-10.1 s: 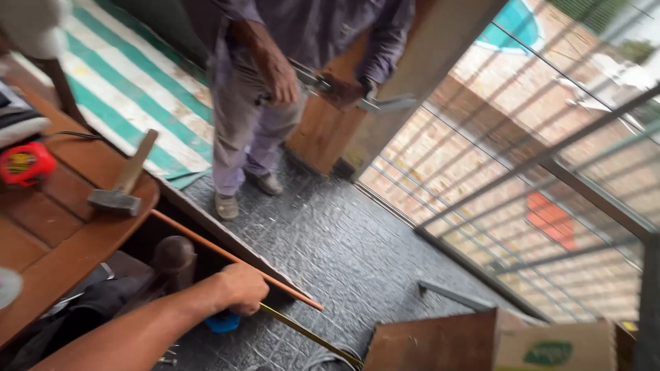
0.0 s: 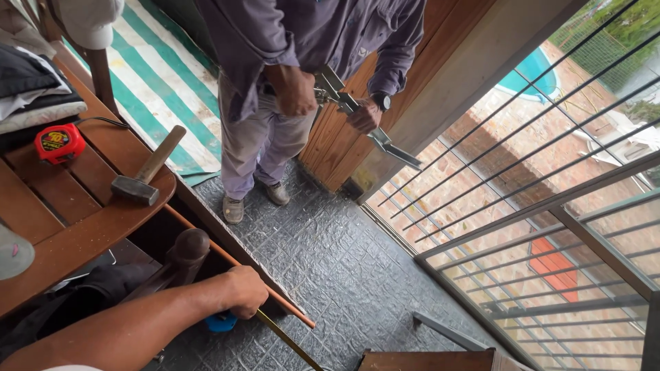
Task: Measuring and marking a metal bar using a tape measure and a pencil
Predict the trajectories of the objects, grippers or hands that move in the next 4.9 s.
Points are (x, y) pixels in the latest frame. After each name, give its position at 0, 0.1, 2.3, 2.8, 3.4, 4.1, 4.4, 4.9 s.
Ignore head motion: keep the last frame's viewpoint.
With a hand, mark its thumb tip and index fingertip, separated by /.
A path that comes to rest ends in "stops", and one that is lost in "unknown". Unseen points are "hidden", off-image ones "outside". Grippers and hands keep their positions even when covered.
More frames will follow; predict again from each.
blue tape measure with yellow blade: (222, 321) (220, 323) (245, 339) (221, 321) (267, 307) (351, 293) (367, 311) outside
left hand: (250, 308)/(247, 309) (249, 308)/(247, 309) (287, 323)/(272, 323) (264, 319)/(249, 312) (274, 313)/(273, 303) (351, 290)/(352, 276) (378, 327)/(375, 306) outside

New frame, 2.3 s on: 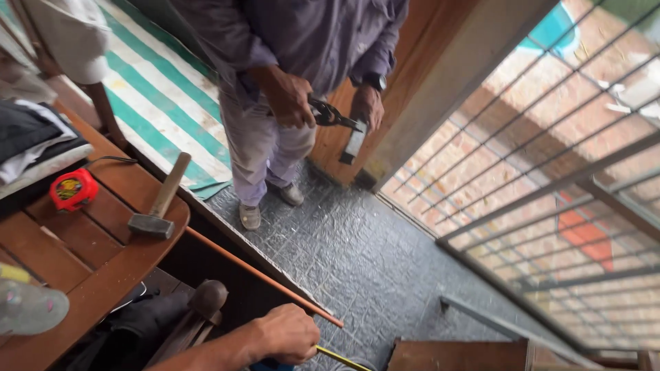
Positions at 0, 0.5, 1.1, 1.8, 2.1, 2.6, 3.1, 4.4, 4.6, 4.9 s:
blue tape measure with yellow blade: (273, 366) (249, 344) (292, 323) (373, 304) (390, 325) outside outside outside outside outside
left hand: (312, 346)/(298, 345) (290, 337)/(275, 332) (300, 329)/(298, 319) (372, 301)/(373, 286) (403, 340)/(398, 319) outside outside outside outside outside

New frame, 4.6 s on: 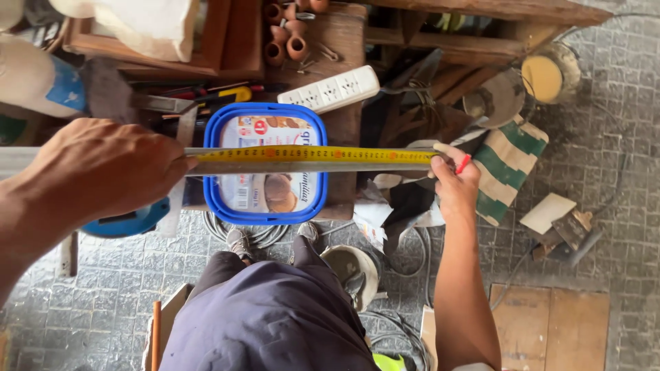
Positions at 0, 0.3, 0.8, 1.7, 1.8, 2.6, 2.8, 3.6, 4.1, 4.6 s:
blue tape measure with yellow blade: (126, 218) (134, 222) (134, 225) (134, 222) (134, 222) (133, 223) (134, 224) (132, 222) (88, 225) (81, 220)
red pencil: (463, 164) (464, 165) (464, 165) (464, 164) (464, 164) (463, 164) (464, 166) (459, 161) (437, 160) (413, 148)
left hand: (186, 157)/(145, 177) (185, 158)/(147, 181) (185, 157)/(154, 177) (190, 159)/(157, 172) (189, 159)/(158, 171) (185, 158)/(153, 177) (185, 162)/(153, 176) (187, 163)/(156, 175) (158, 161)/(129, 175) (157, 157)/(128, 164)
right hand: (435, 159)/(436, 146) (436, 159)/(437, 147) (436, 158)/(438, 147) (436, 157)/(439, 147) (436, 157)/(439, 147) (435, 158)/(437, 147) (436, 158)/(437, 147) (439, 161)/(435, 148) (407, 162)/(405, 158) (394, 153)/(387, 154)

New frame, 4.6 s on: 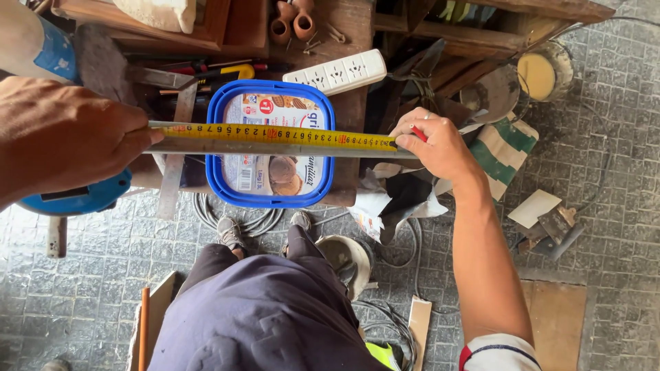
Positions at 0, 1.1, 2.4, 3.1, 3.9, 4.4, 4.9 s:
blue tape measure with yellow blade: (74, 194) (88, 201) (94, 201) (91, 201) (90, 199) (81, 198) (62, 171)
red pencil: (419, 133) (418, 133) (420, 132) (420, 133) (396, 183) (493, 118) (432, 124)
left hand: (157, 130)/(125, 137) (152, 133)/(112, 150) (148, 131)/(111, 155) (151, 138)/(114, 150) (146, 130)/(112, 151) (152, 134)/(110, 145) (157, 118)/(122, 129)
right hand: (400, 137)/(393, 138) (398, 139)/(392, 139) (398, 138)/(390, 134) (401, 137)/(389, 133) (431, 148)/(377, 154) (526, 124)/(486, 100) (411, 129)/(415, 114)

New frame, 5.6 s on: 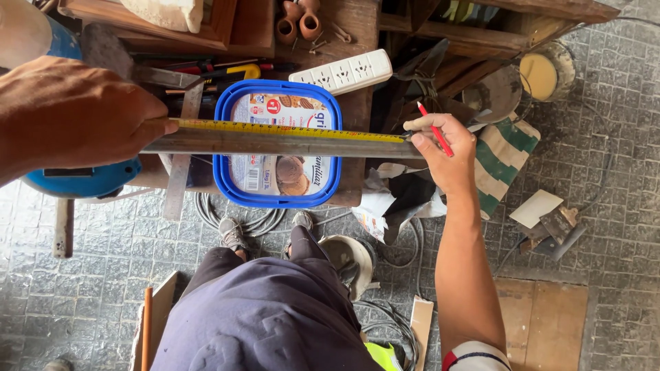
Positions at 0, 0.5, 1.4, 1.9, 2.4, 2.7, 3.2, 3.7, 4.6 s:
blue tape measure with yellow blade: (82, 177) (87, 179) (90, 181) (90, 180) (97, 182) stops
red pencil: (435, 129) (435, 129) (441, 124) (371, 158) (348, 150) stops
left hand: (169, 120)/(130, 139) (165, 120)/(124, 140) (167, 121)/(124, 138) (165, 127)/(134, 135) (174, 128)/(145, 131) (175, 126)/(145, 130) (171, 124)/(140, 131) (175, 126)/(145, 130) (175, 126)/(145, 129)
right hand: (415, 136)/(414, 125) (415, 137)/(413, 123) (424, 126)/(422, 114) (365, 151)/(359, 155) (336, 147)/(340, 149) (337, 144)/(341, 147) (334, 144)/(338, 147) stops

